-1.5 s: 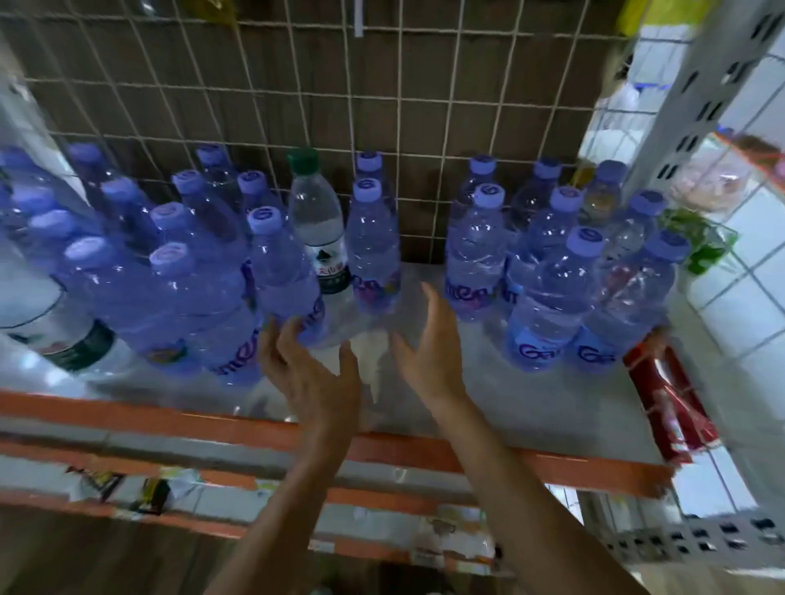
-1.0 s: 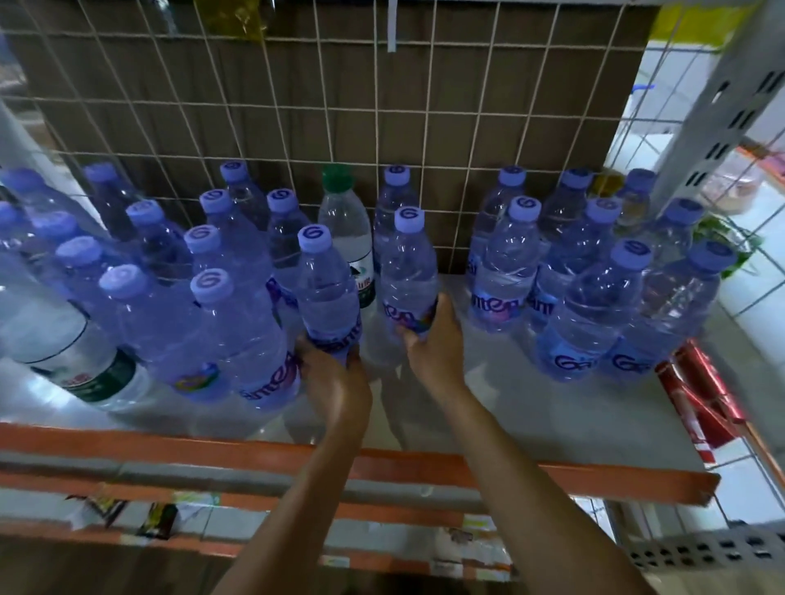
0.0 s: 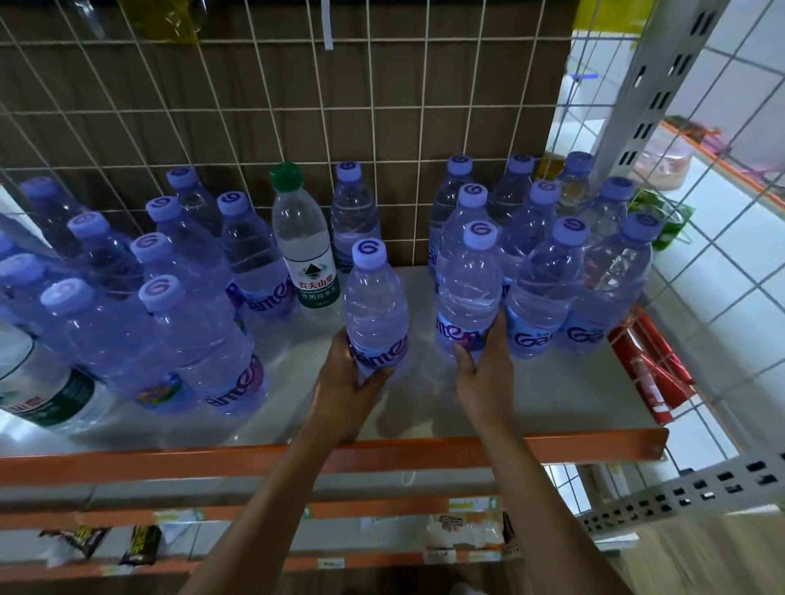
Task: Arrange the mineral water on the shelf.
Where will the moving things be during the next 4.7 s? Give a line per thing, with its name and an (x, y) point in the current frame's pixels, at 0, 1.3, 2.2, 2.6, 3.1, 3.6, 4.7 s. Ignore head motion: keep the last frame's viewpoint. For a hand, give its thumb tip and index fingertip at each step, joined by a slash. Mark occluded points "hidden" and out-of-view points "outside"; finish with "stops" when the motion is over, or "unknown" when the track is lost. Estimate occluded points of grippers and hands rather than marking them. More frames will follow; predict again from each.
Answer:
purple-capped water bottle: (375, 312) (629, 336) (651, 325) stops
purple-capped water bottle: (206, 348) (206, 348) (206, 348) (223, 336) (380, 334) (533, 341) (560, 362)
left hand: (393, 365)/(366, 329) (617, 397)/(575, 340) (340, 372)/(321, 344) (227, 409)/(188, 383) (385, 415)/(361, 365) (539, 410)/(504, 364) (446, 343)/(438, 321)
right hand: (456, 340)/(495, 301) (621, 364)/(656, 317) (355, 402)/(360, 355) (184, 382)/(189, 303) (353, 369)/(369, 305) (526, 341)/(557, 286) (464, 319)/(467, 263)

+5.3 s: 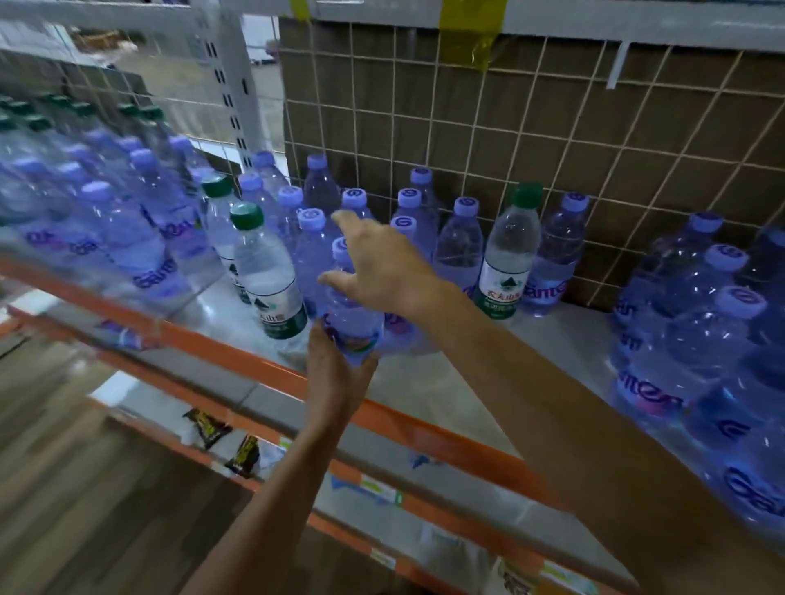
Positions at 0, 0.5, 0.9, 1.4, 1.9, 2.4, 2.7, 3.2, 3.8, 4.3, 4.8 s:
purple-capped water bottle: (350, 307) (439, 327) (632, 388) (697, 420) (703, 443) stops
purple-capped water bottle: (556, 254) (556, 254) (556, 254) (556, 254) (556, 254) (567, 256) (610, 263) (619, 236) stops
purple-capped water bottle: (400, 294) (400, 294) (400, 294) (400, 294) (400, 294) (400, 294) (400, 294) (400, 294) (406, 288) (532, 301) (611, 292)
left hand: (381, 349)/(342, 319) (454, 395)/(420, 344) (620, 467)/(599, 399) (701, 497)/(648, 414) (588, 353)/(542, 321) (575, 329)/(530, 285) (598, 313)/(564, 287) (573, 327)/(564, 309) (418, 338)/(384, 315) (525, 371)/(511, 333) (598, 357)/(563, 318)
right hand: (322, 275)/(336, 221) (430, 283)/(427, 248) (661, 346)/(658, 301) (764, 390)/(753, 337) (628, 219)/(619, 184) (582, 223)/(574, 211) (628, 227)/(613, 217) (596, 176)/(582, 148) (390, 248)/(393, 222) (544, 264)/(525, 248) (647, 258)/(619, 247)

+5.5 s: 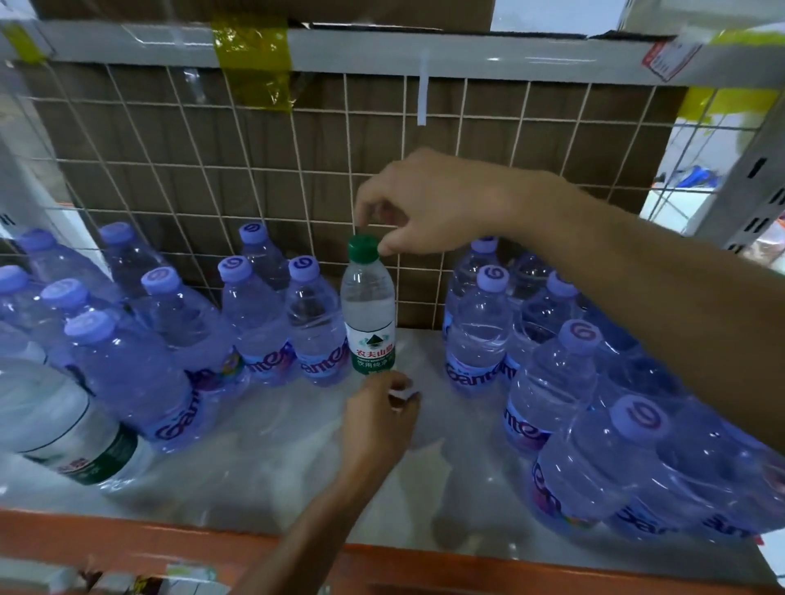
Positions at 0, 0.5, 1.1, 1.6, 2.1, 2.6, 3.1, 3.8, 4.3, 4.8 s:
purple-capped water bottle: (315, 321) (314, 337) (456, 381) (482, 382) (473, 401) (473, 401) (473, 401) (473, 401) hidden hidden
purple-capped water bottle: (256, 321) (256, 321) (256, 321) (256, 321) (256, 321) (259, 345) (437, 429) (505, 462) stops
green-capped water bottle: (369, 309) (369, 309) (369, 309) (369, 309) (369, 309) (369, 309) (369, 309) (369, 309) (349, 315) (249, 315)
left hand: (418, 393)/(408, 379) (326, 412)/(281, 382) (470, 456)/(438, 411) (495, 454)/(458, 392) (278, 409)/(239, 386) (273, 436)/(234, 388) (439, 514)/(424, 451) (493, 543)/(456, 436) (316, 398)/(288, 371) (311, 379)/(312, 376)
right hand: (375, 246)/(352, 219) (296, 301)/(287, 283) (459, 357)/(451, 333) (487, 356)/(469, 328) (209, 308)/(181, 243) (252, 314)/(248, 296) (425, 405)/(406, 381) (447, 365)/(438, 334) (316, 279)/(319, 261) (209, 273)/(214, 254)

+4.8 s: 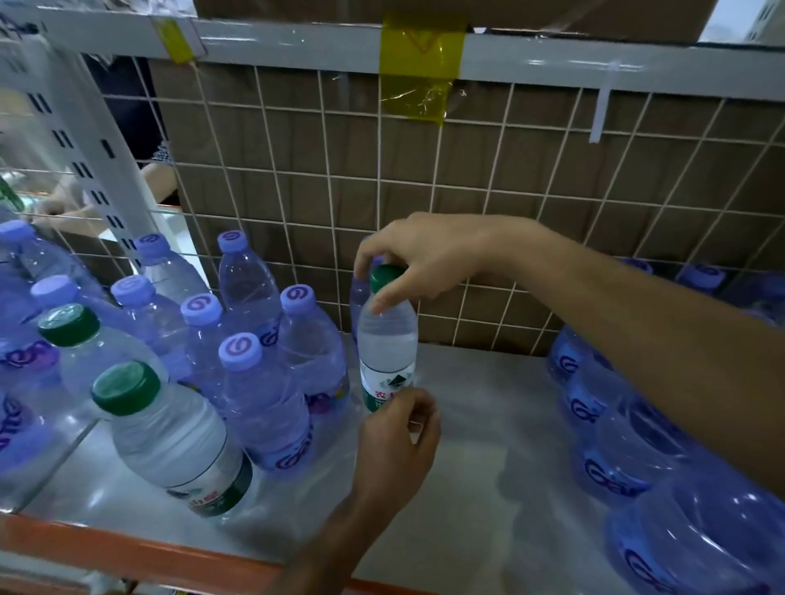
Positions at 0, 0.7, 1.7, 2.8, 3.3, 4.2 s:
purple-capped water bottle: (362, 298) (462, 314) (568, 315) stops
purple-capped water bottle: (266, 407) (266, 407) (266, 407) (415, 440) (568, 374) (605, 397)
purple-capped water bottle: (313, 352) (313, 352) (313, 352) (313, 352) (313, 352) (314, 368)
left hand: (437, 411)/(437, 408) (491, 412)/(441, 356) (520, 379)/(498, 358) (417, 496)/(387, 450) (520, 421)/(513, 389) (341, 443)/(300, 414)
right hand: (361, 297)/(354, 273) (471, 275)/(471, 257) (516, 256)/(499, 224) (381, 415)/(399, 374) (552, 331)/(587, 323) (292, 305)/(280, 281)

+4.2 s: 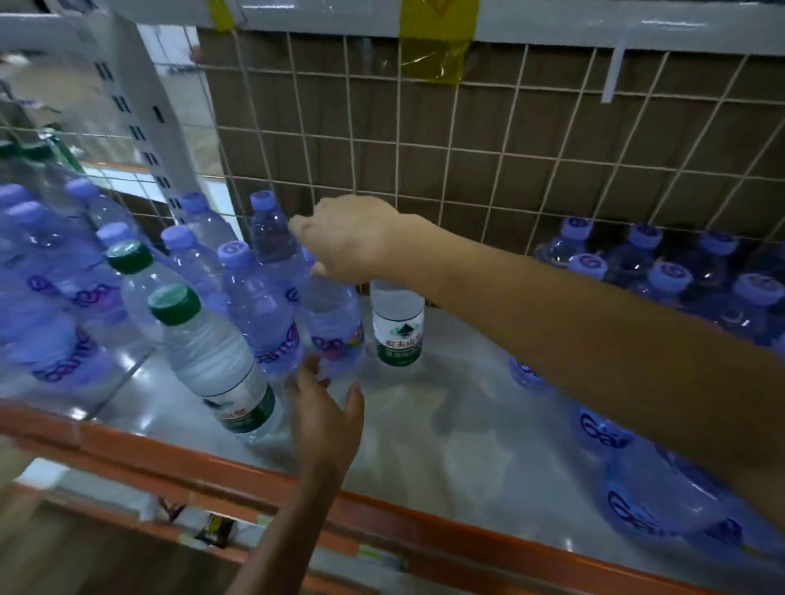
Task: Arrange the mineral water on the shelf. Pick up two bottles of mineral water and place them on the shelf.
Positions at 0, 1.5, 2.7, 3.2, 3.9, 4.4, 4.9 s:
green-capped water bottle: (397, 307) (397, 307) (397, 307) (397, 307) (397, 307) (372, 299) (14, 391)
purple-capped water bottle: (331, 313) (571, 381) (571, 381) (571, 381) (571, 381) hidden hidden
purple-capped water bottle: (260, 310) (260, 310) (390, 391) (578, 452) (609, 448) hidden hidden
green-capped water bottle: (217, 366) (217, 366) (217, 366) (217, 366) (217, 366) (209, 357) outside
left hand: (354, 384)/(318, 356) (532, 429)/(499, 372) (415, 447)/(375, 395) (555, 514)/(522, 435) (361, 420)/(317, 415) (265, 397)/(215, 372) outside
right hand: (313, 249)/(303, 230) (535, 312)/(494, 298) (372, 362)/(361, 343) (579, 430)/(559, 404) (385, 415)/(400, 328) (338, 330)/(373, 299) outside/(26, 385)

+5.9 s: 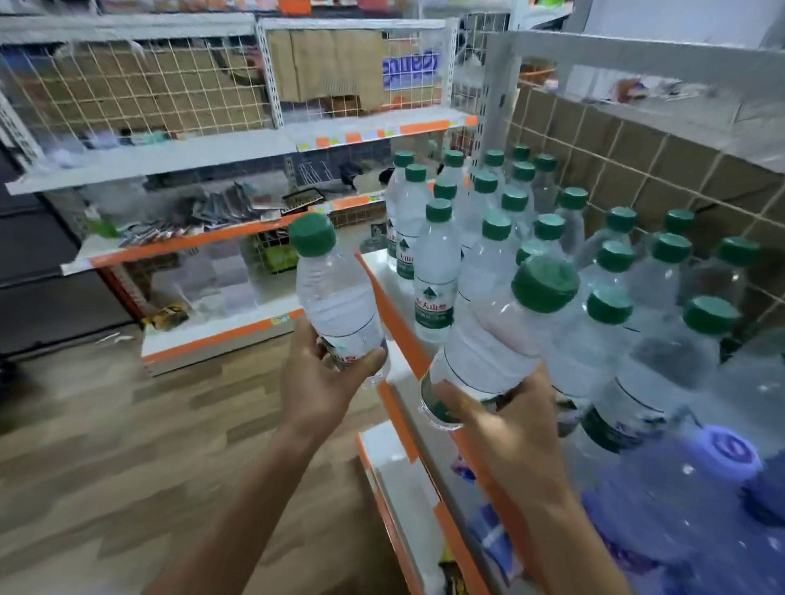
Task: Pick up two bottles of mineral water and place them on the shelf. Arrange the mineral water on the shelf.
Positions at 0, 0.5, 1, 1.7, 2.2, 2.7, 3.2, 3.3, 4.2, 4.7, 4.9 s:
green-capped water bottle: (491, 346) (386, 213) (383, 230) (408, 232) (405, 231) (405, 231) hidden hidden hidden hidden hidden
green-capped water bottle: (340, 301) (334, 183) (366, 183) (401, 189) (402, 194) (402, 194) hidden hidden hidden hidden hidden
left hand: (385, 354)/(343, 309) (358, 227)/(342, 193) (374, 231)/(373, 199) (396, 228)/(408, 206) (391, 223)/(408, 196) (362, 254)/(366, 255) (464, 558)/(525, 548) outside unknown
right hand: (427, 385)/(467, 339) (339, 249)/(356, 238) (357, 236)/(406, 221) (393, 231)/(422, 233) (390, 247)/(415, 246) (373, 261)/(399, 266) outside outside unknown

